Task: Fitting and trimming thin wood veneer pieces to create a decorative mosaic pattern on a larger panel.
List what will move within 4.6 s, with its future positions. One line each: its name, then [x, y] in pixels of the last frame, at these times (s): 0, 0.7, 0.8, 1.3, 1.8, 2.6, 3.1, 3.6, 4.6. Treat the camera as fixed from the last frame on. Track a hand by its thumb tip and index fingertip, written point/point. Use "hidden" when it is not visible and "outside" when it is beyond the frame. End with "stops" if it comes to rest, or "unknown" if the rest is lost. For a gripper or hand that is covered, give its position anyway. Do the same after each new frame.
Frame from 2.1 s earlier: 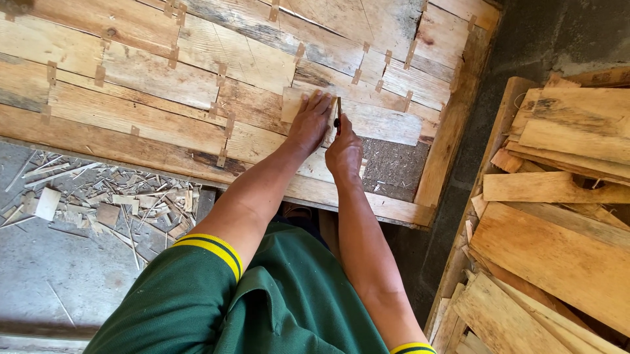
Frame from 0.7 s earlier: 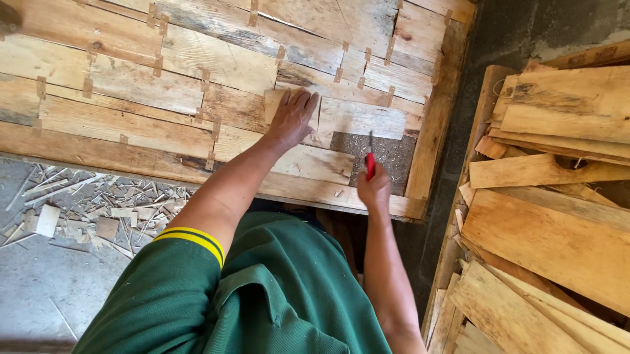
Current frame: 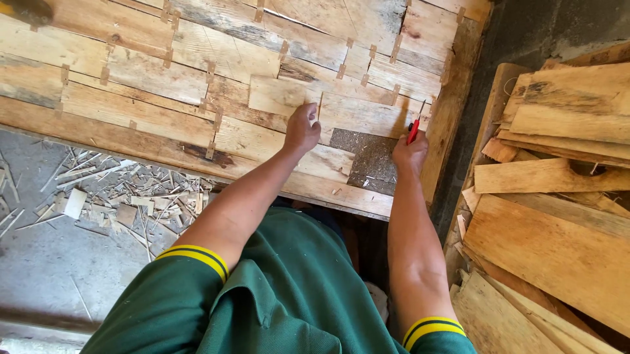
red utility knife: [414, 129] [427, 158] [426, 157] [423, 162] [423, 162] [429, 164] [371, 203] [340, 197] [355, 169]
medium grayish veneer strip: [364, 116] [375, 142] stops
left hand: [319, 122]/[316, 105] [329, 142]/[330, 129] [331, 144]/[332, 131] [337, 151]/[337, 132] [337, 150]/[335, 132] [326, 141]/[324, 124] [250, 116]/[244, 95] [254, 110]/[254, 78] [272, 181]/[285, 161]
right hand: [404, 135]/[411, 133] [415, 163]/[419, 161] [414, 162]/[420, 161] [412, 165]/[415, 165] [412, 167]/[413, 163] [416, 169]/[421, 162] [365, 206]/[368, 202] [334, 200]/[342, 189] [343, 179]/[346, 174]

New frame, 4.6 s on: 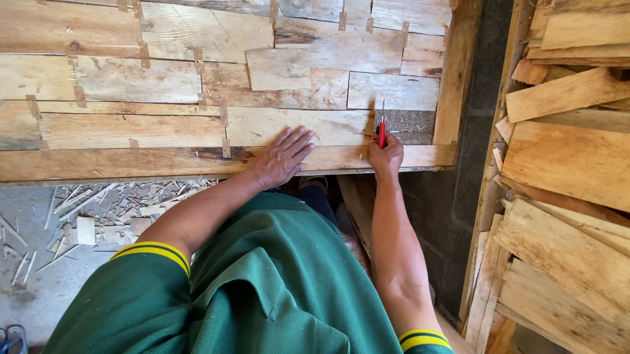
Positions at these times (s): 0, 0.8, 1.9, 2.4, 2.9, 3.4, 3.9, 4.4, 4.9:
red utility knife: [382, 132] [379, 131] [362, 158] [367, 160] [394, 172] [433, 192] [432, 185] [426, 176] [419, 185]
small pale veneer offcut: [279, 69] [279, 69] [283, 78] [293, 83] [376, 134] [418, 138] [417, 132] [284, 105] [283, 101]
left hand: [305, 167]/[313, 143] [302, 169]/[311, 145] [266, 88]/[272, 54] [266, 76]/[277, 67] [357, 122]/[360, 116] [403, 126]/[406, 121] [388, 118]/[394, 113] [252, 108]/[249, 100] [248, 103]/[244, 96]
right hand: [372, 145]/[373, 138] [367, 139]/[376, 139] [354, 158]/[356, 156] [357, 162]/[356, 153] [384, 167]/[385, 159] [422, 185]/[423, 178] [420, 181]/[421, 174] [412, 175]/[412, 171] [406, 183]/[407, 181]

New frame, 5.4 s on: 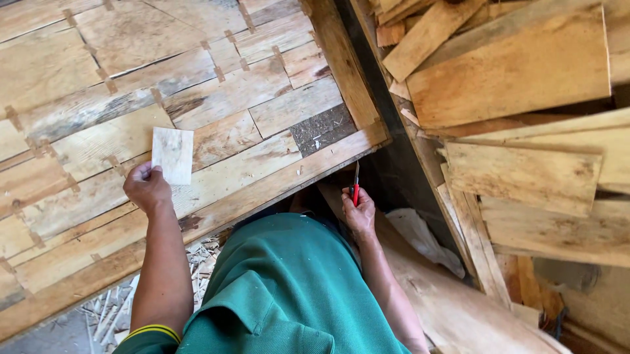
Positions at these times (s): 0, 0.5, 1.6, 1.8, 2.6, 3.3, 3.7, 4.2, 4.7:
red utility knife: [355, 191] [367, 204] [504, 221] [500, 223] [517, 288] [512, 287] [512, 282] [519, 277] [520, 277]
small pale veneer offcut: [172, 155] [164, 142] [177, 146] stops
long pale veneer strip with dark stain: [561, 138] [561, 138] [561, 138] [561, 138] [561, 138] [561, 138] [539, 177] [553, 176] [542, 153]
wide speckled tan veneer sheet: [522, 178] [522, 178] [528, 187] [529, 189] [561, 261] [556, 255] [554, 250] [553, 238] [553, 243]
left hand: [157, 166]/[152, 163] [145, 153]/[139, 148] [263, 123]/[253, 109] [320, 122]/[317, 109] [468, 176]/[473, 170] [489, 181]/[503, 162] [485, 182]/[490, 168] [496, 182]/[499, 168] [481, 162]/[479, 162]
right hand: [343, 194]/[344, 191] [354, 205]/[355, 202] [502, 206]/[502, 205] [499, 207]/[495, 208] [521, 269]/[514, 271] [516, 270]/[511, 271] [517, 265]/[509, 266] [523, 260]/[519, 262] [526, 261]/[515, 262]

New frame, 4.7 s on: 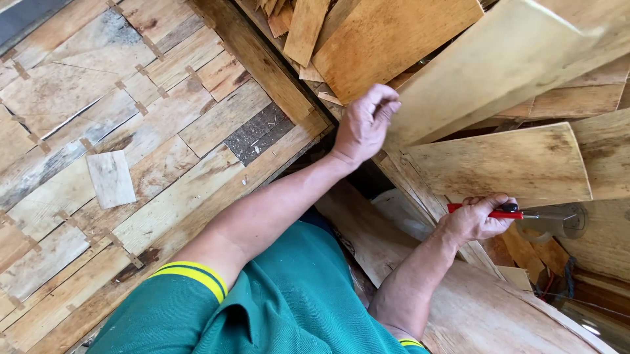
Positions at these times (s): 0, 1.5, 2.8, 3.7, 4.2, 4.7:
red utility knife: [506, 213] [473, 168] [460, 132] [468, 140] [375, 155] [276, 158]
long pale veneer strip with dark stain: [482, 69] [304, 55] [158, 123] [171, 132] [161, 184] [179, 187]
wide speckled tan veneer sheet: [502, 165] [453, 120] [448, 76] [460, 90] [465, 95] [465, 95]
left hand: [398, 102]/[398, 102] [294, 80]/[299, 92] [168, 153]/[169, 153] [176, 161]/[177, 161] [171, 168]/[178, 166] [179, 161]/[187, 148]
right hand: [507, 193]/[497, 198] [462, 150]/[457, 161] [452, 114]/[462, 114] [463, 122]/[489, 115] [364, 138]/[365, 137] [254, 167]/[257, 151]

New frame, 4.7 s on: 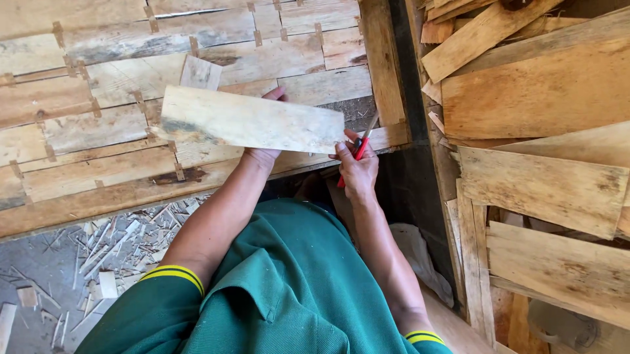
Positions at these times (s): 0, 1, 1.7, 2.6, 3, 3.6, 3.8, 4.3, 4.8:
red utility knife: [360, 148] [390, 105] [390, 104] [392, 105] stops
long pale veneer strip with dark stain: [252, 120] [309, 118] [311, 117] stops
left hand: [268, 98]/[281, 90] [256, 130]/[251, 121] [259, 128]/[250, 119] [259, 127]/[251, 122] [262, 128]/[254, 123] [263, 127]/[255, 122] stops
right hand: [338, 144]/[345, 132] [380, 113]/[382, 109] stops

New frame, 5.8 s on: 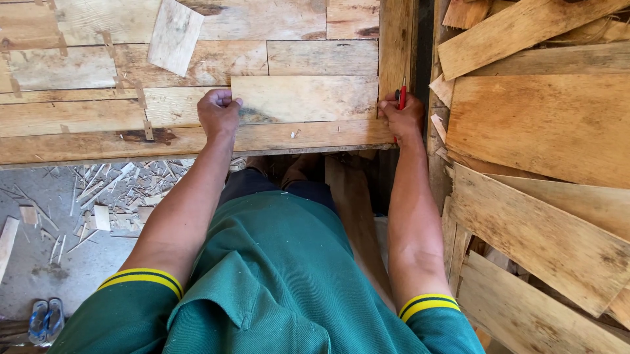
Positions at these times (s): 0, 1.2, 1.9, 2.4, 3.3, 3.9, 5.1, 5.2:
red utility knife: [403, 96] [394, 104] [343, 104] [335, 98] [330, 101] [341, 116] [332, 96] [332, 95]
long pale veneer strip with dark stain: [304, 98] [275, 88] [262, 99] [260, 96] [259, 91] stops
left hand: [240, 100]/[234, 94] [207, 91]/[201, 85] [320, 109]/[328, 90] [319, 110]/[327, 89] [319, 110]/[328, 88] [310, 107]/[322, 82] stops
right hand: [381, 103]/[387, 98] [377, 105]/[383, 99] [341, 116]/[355, 92] [337, 110]/[343, 93] [333, 116]/[335, 93] [342, 127]/[347, 107] [333, 107]/[339, 86] [333, 108]/[339, 86]

